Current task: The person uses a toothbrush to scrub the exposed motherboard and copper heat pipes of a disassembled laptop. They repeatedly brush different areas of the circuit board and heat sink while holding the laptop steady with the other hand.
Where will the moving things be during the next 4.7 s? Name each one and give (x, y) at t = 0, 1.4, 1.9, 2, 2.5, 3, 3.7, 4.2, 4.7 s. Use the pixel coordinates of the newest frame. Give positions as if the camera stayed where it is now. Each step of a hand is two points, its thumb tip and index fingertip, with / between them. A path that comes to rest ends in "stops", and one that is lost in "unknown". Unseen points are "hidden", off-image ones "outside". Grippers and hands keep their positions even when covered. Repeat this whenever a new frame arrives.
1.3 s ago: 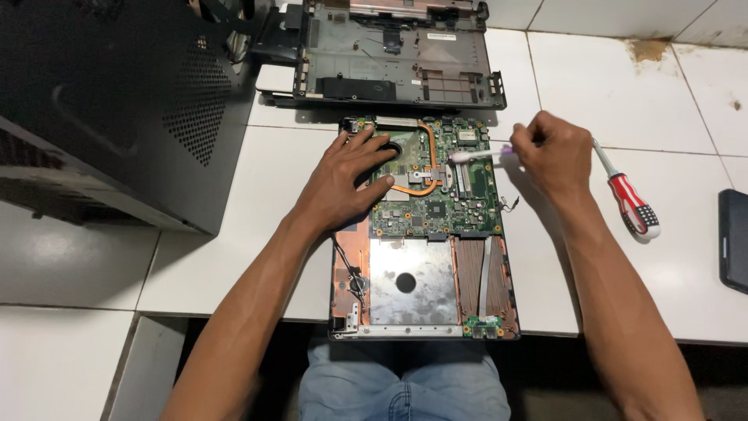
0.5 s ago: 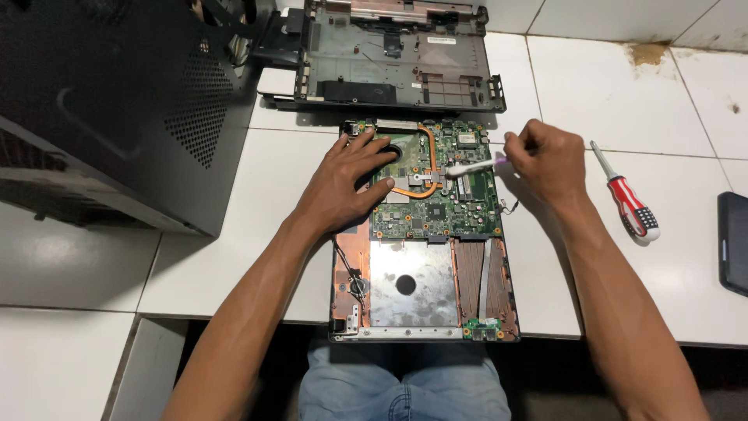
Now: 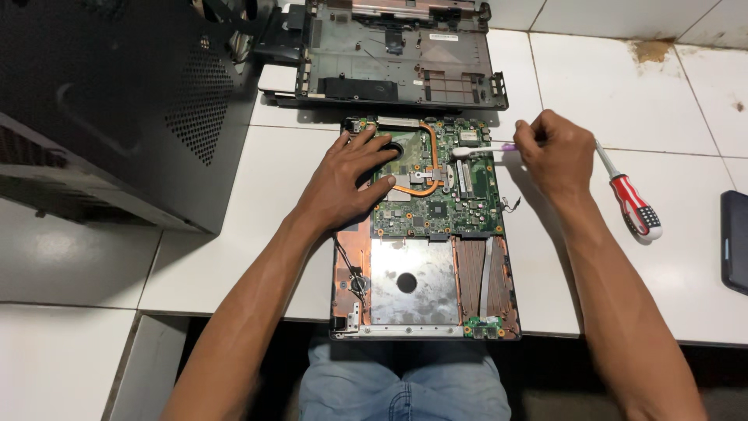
white and purple toothbrush: (507, 147) (499, 158) (505, 146) (505, 150) (505, 147) (496, 162) (505, 148) (495, 156) (494, 151)
right hand: (520, 125)/(535, 144) (504, 134)/(519, 151) (519, 122)/(534, 143) (517, 125)/(531, 146) (517, 122)/(531, 143) (495, 137)/(517, 153) (524, 122)/(538, 144) (499, 136)/(519, 153) (497, 130)/(522, 147)

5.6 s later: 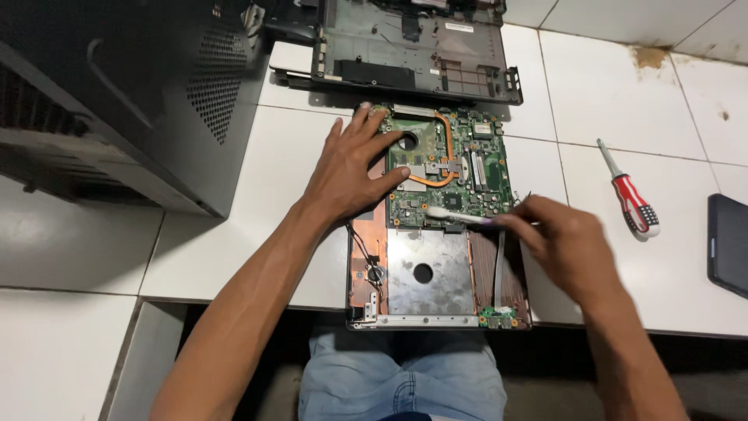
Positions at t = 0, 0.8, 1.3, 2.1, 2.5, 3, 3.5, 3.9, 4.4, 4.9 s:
white and purple toothbrush: (485, 221) (445, 217) (433, 205) (393, 234) (385, 241) (386, 218) (387, 230) (388, 215) (389, 231) (388, 225)
left hand: (411, 171)/(401, 135) (390, 155)/(400, 129) (377, 153)/(399, 128) stops
right hand: (501, 223)/(512, 221) (448, 216)/(460, 217) (438, 201)/(451, 202) (396, 257)/(383, 222) (390, 264)/(381, 249) (389, 237)/(384, 228) (395, 268)/(382, 232) (384, 237)/(380, 217) (397, 265)/(383, 239) (394, 262)/(384, 237)

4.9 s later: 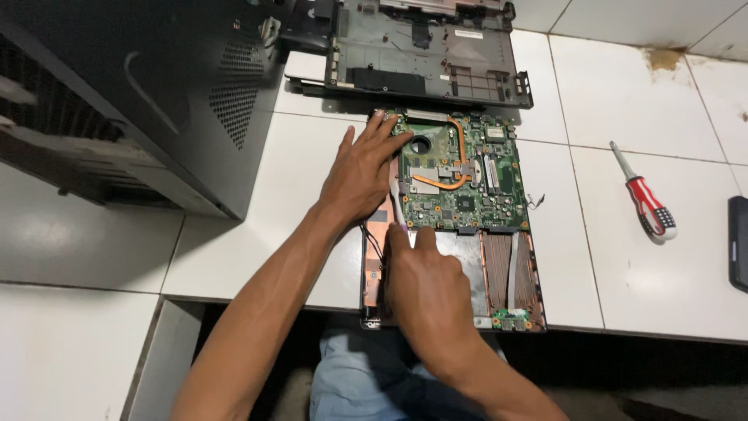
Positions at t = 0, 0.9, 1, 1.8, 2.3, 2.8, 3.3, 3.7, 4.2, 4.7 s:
white and purple toothbrush: (403, 228) (403, 224) (402, 242) (412, 233) (476, 251) (586, 314) (597, 342) (601, 275) (568, 157) (466, 198)
laptop chassis with exposed green motherboard: (451, 220) (452, 220) (450, 219) (451, 220) (448, 221) (447, 225) (466, 242) (483, 265) (475, 213) (496, 212)
left hand: (387, 157)/(411, 133) (386, 156)/(415, 134) (388, 157)/(410, 133) (386, 157)/(411, 133) (384, 157)/(410, 133) (381, 137)/(400, 118) (387, 148)/(381, 133) (357, 250)/(349, 244) (417, 298)/(369, 252) (413, 258)/(391, 193)
right hand: (410, 264)/(399, 240) (403, 253)/(396, 231) (409, 275)/(400, 253) (404, 258)/(404, 229) (481, 283)/(474, 253) (580, 344)/(611, 309) (559, 351)/(549, 325) (582, 298)/(603, 263) (561, 190)/(572, 148) (476, 225)/(464, 192)

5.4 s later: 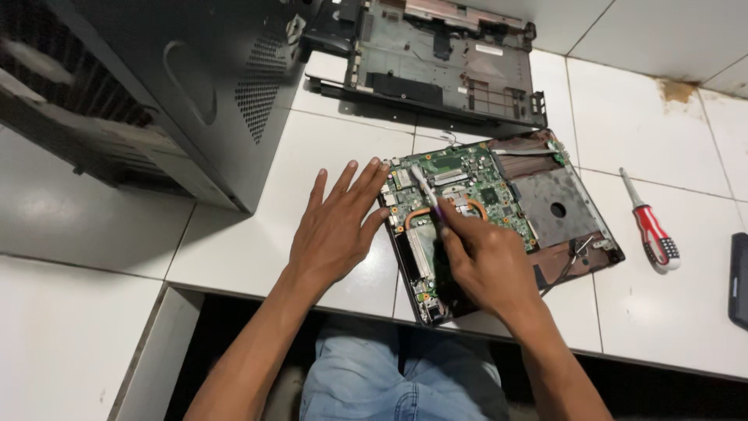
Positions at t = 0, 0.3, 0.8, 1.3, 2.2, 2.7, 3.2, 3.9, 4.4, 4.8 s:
white and purple toothbrush: (439, 213) (437, 220) (426, 240) (448, 298) (464, 209) (448, 216) (450, 214) (463, 210) (457, 212) (450, 212)
left hand: (389, 209)/(387, 167) (390, 210)/(388, 167) (389, 212)/(388, 166) (391, 214)/(388, 169) (394, 193)/(392, 153) stops
right hand: (450, 232)/(437, 201) (449, 248)/(438, 217) (441, 271)/(427, 233) (477, 361)/(453, 294) (469, 198)/(483, 202) (444, 205)/(460, 209) (446, 204)/(461, 207) (461, 201)/(473, 201) (458, 202)/(470, 208) (449, 201)/(469, 207)

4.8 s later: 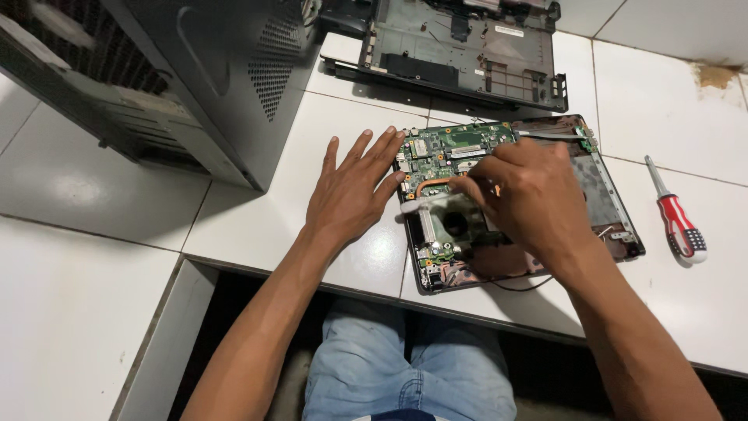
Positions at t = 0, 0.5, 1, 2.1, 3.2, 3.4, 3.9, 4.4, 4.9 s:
white and purple toothbrush: (460, 193) (473, 215) (498, 248) (568, 243) (546, 263) (535, 265) (528, 266) (525, 211) (511, 197)
laptop chassis with exposed green motherboard: (513, 201) (514, 201) (516, 201) (515, 199) (517, 200) (512, 200) (508, 199) (504, 199) (498, 198)
right hand: (460, 181)/(480, 188) (472, 207)/(484, 216) (500, 244)/(512, 245) (582, 241)/(596, 246) (554, 289)/(550, 257) (546, 292)/(540, 258) (537, 289)/(533, 259) (527, 225)/(527, 212) (517, 212)/(506, 198)

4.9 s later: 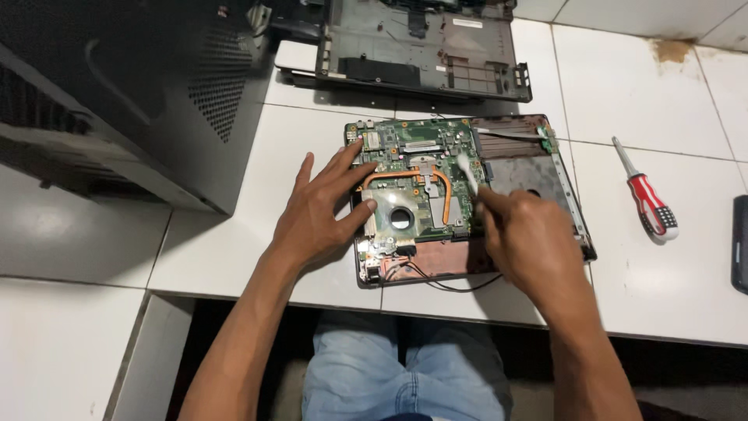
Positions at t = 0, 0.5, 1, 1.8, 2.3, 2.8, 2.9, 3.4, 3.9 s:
white and purple toothbrush: (479, 195) (497, 181) (479, 188) (465, 182) (476, 191) (471, 167) (468, 171) (461, 211) (457, 190)
laptop chassis with exposed green motherboard: (465, 199) (450, 197) (454, 198) (458, 199) (452, 201) (456, 194) stops
left hand: (375, 205)/(379, 165) (351, 187)/(374, 164) (374, 204)/(376, 163) (367, 207)/(377, 165) (364, 208)/(374, 166) (366, 205)/(378, 161) stops
right hand: (486, 210)/(475, 197) (510, 194)/(502, 178) (495, 208)/(479, 185) (476, 201)/(459, 175) (483, 218)/(472, 190) (477, 189)/(468, 165) (477, 192)/(467, 166) (477, 231)/(458, 206) (469, 208)/(454, 184)

